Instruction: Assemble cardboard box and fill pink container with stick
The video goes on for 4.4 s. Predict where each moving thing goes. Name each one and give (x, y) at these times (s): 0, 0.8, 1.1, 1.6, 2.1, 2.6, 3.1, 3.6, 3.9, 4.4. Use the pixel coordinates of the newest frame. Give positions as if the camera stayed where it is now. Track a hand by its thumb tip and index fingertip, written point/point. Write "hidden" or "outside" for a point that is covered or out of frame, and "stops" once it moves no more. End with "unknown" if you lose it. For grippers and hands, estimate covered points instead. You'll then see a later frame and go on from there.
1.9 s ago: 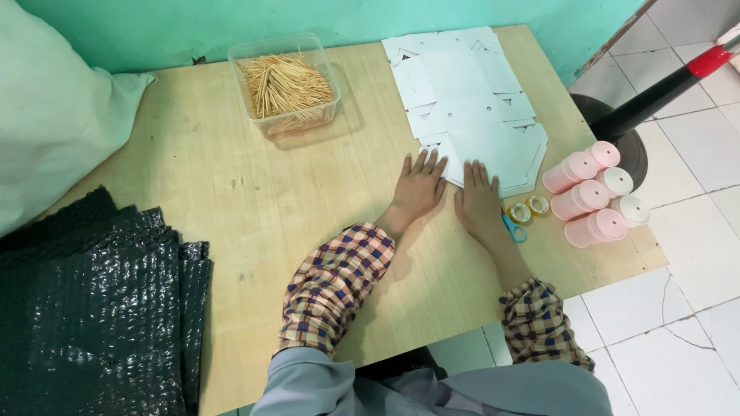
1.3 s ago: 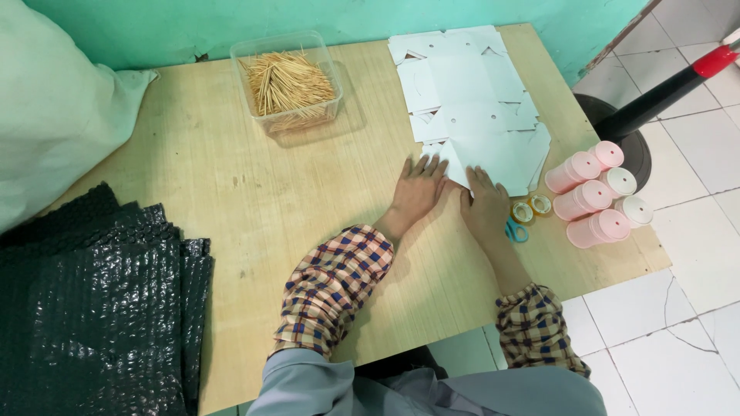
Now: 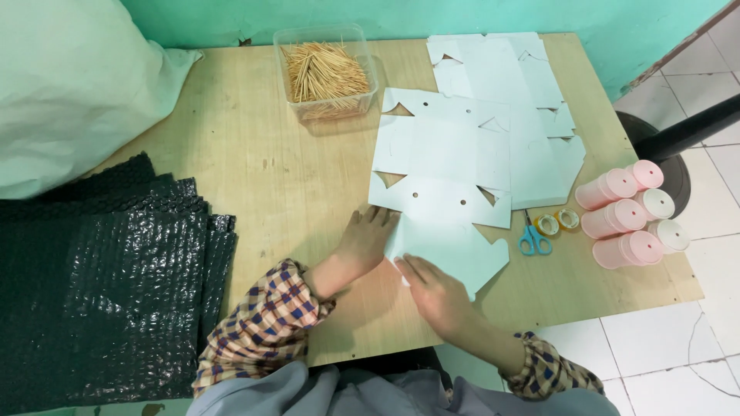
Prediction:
white cardboard box: (442, 176) (404, 222) (393, 223) (390, 222) (379, 246) (381, 135) (365, 209) (373, 209) (371, 207) (369, 219)
stack of black bubble wrap: (98, 295) (98, 295) (98, 295) (98, 295) (98, 295) (98, 295) (98, 295) (69, 287) (70, 273) (69, 279)
left hand: (378, 237)/(397, 218) (327, 243)/(343, 215) (367, 201)/(345, 163) (366, 210)/(338, 163) (343, 213)/(336, 188) (312, 150)/(310, 163) (317, 258)/(313, 236) (235, 266)/(225, 250) (230, 235)/(224, 219) (276, 255)/(286, 216)
right hand: (411, 280)/(399, 262) (408, 226)/(414, 190) (398, 223)/(405, 185) (397, 191)/(408, 153) (392, 210)/(401, 156) (469, 124)/(478, 117) (437, 247)/(426, 246) (441, 251)/(440, 242) (439, 249)/(436, 238) (453, 266)/(450, 233)

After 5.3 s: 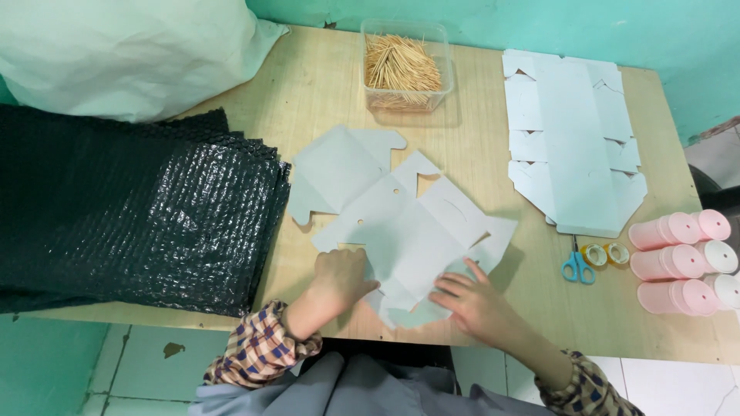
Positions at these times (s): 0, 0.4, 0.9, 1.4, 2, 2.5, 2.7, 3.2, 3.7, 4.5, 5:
white cardboard box: (399, 231) (417, 188) (417, 172) stops
left hand: (379, 284)/(357, 269) (394, 248)/(414, 235) (412, 191)/(411, 192) (418, 193)/(419, 186) (427, 202)/(432, 200) (366, 245)/(373, 197) (369, 250)/(380, 200) (414, 203)/(416, 207) (419, 199)/(424, 192) (422, 210)/(430, 196) (421, 205)/(416, 210)
right hand: (454, 317)/(432, 299) (491, 233)/(483, 224) (484, 199)/(490, 216) (476, 207)/(480, 204) (452, 217)/(445, 200) (455, 208)/(458, 202) (459, 204)/(462, 198) (455, 212)/(452, 204) (455, 213)/(451, 205) (450, 214)/(445, 207) (446, 218)/(442, 209)

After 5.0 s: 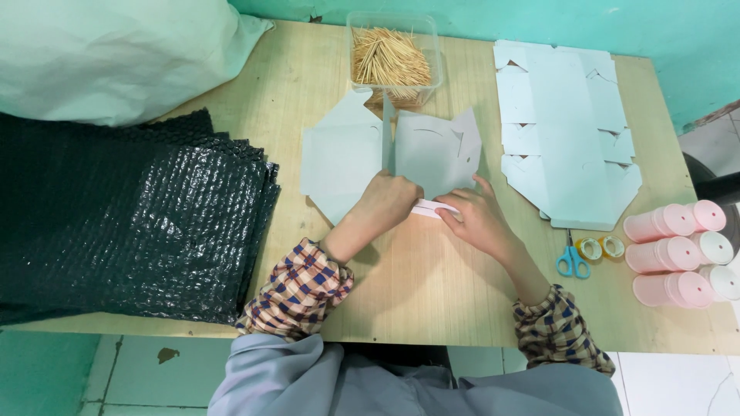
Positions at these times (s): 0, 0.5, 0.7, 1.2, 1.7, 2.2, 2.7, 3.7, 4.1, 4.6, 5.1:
white cardboard box: (407, 162) (410, 169) (413, 169) (432, 196) (427, 197) (434, 203) (428, 190) (427, 182) stops
left hand: (413, 198)/(408, 203) (407, 209)/(406, 210) (401, 215)/(408, 209) (384, 230)/(391, 223) (424, 280)/(420, 247) (363, 231)/(388, 217) (373, 247)/(377, 242) (381, 210)/(379, 203) (387, 214)/(383, 210) (396, 216)/(395, 209) (392, 211)/(392, 205)
right hand: (439, 210)/(434, 202) (436, 227)/(435, 218) (443, 236)/(447, 235) (425, 268)/(421, 238) (459, 268)/(449, 253) (436, 293)/(421, 256) (441, 236)/(428, 232) (424, 208)/(419, 205) (424, 212)/(415, 210) (424, 213)/(415, 209) (456, 241)/(437, 213)

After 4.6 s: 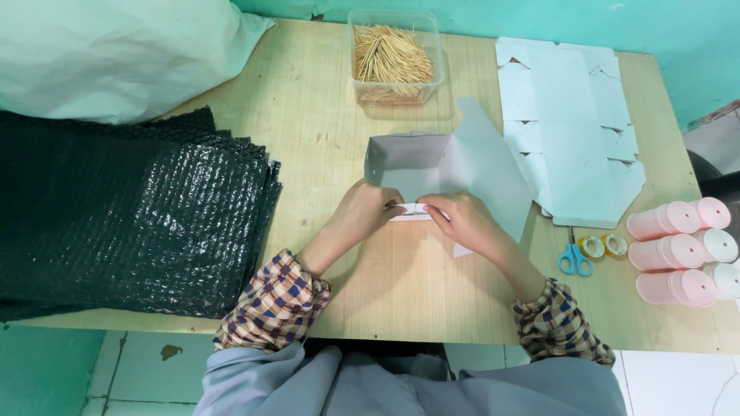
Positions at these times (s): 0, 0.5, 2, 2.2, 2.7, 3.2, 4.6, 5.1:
white cardboard box: (430, 173) (429, 173) (428, 173) (428, 171) (431, 172) (426, 177) (413, 191) (413, 191)
left hand: (401, 212)/(400, 205) (397, 207)/(397, 201) (401, 210)/(401, 206) (403, 212)/(403, 206) (403, 212)/(405, 208) (400, 178)/(392, 158) (363, 193)/(367, 193) (363, 196)/(364, 193)
right hand: (428, 209)/(419, 205) (461, 237)/(442, 209) (425, 207)/(420, 203) (419, 207)/(413, 181) (417, 214)/(419, 207) (446, 215)/(441, 216) (449, 203)/(460, 223) (451, 203)/(455, 222)

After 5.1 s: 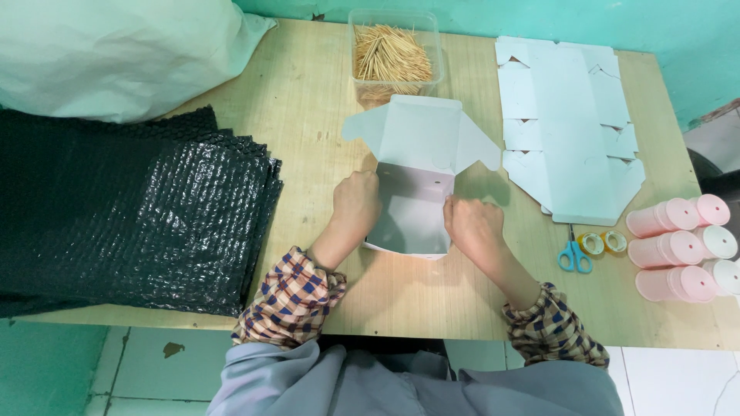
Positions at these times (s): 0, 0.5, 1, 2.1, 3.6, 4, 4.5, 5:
left hand: (364, 197)/(365, 194) (386, 132)/(363, 140) (386, 153)/(386, 112) (407, 179)/(376, 124) (379, 208)/(371, 204) (385, 207)/(367, 203) (387, 215)/(367, 204) (363, 222)/(364, 226)
right hand: (451, 204)/(456, 223) (455, 147)/(476, 152) (458, 151)/(470, 118) (445, 184)/(471, 127) (460, 202)/(455, 209) (459, 207)/(457, 229) (452, 212)/(459, 204) (455, 226)/(461, 195)

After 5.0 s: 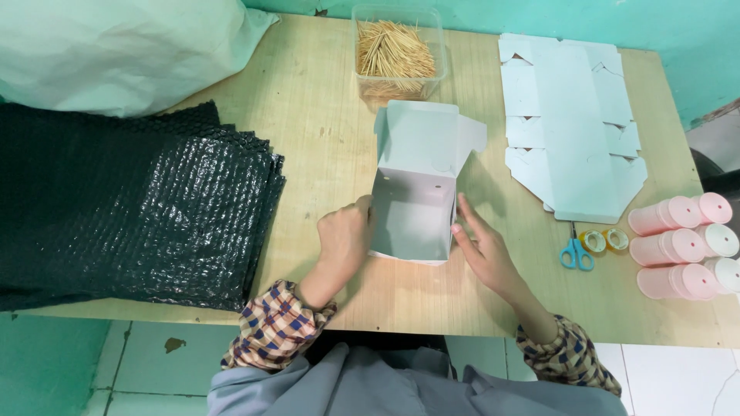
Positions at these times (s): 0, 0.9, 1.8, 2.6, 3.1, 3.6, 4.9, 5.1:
white cardboard box: (416, 196) (411, 196) (310, 122) (297, 55) stops
clear plastic tub of toothpicks: (398, 54) (398, 54) (398, 54) (398, 54) (398, 54) (398, 54) (397, 97) (402, 113)
left hand: (363, 220)/(364, 223) (373, 258)/(363, 218) (297, 185)/(289, 176) (287, 118)/(262, 100) (293, 117)/(245, 94) (360, 108)/(358, 102) (377, 158)/(350, 120) (377, 174)/(353, 136)
right hand: (455, 224)/(461, 193) (427, 279)/(451, 207) (346, 171)/(347, 125) (333, 105)/(335, 93) (327, 116)/(327, 101) (421, 97)/(446, 82) (432, 138)/(438, 118) (433, 160)/(442, 133)

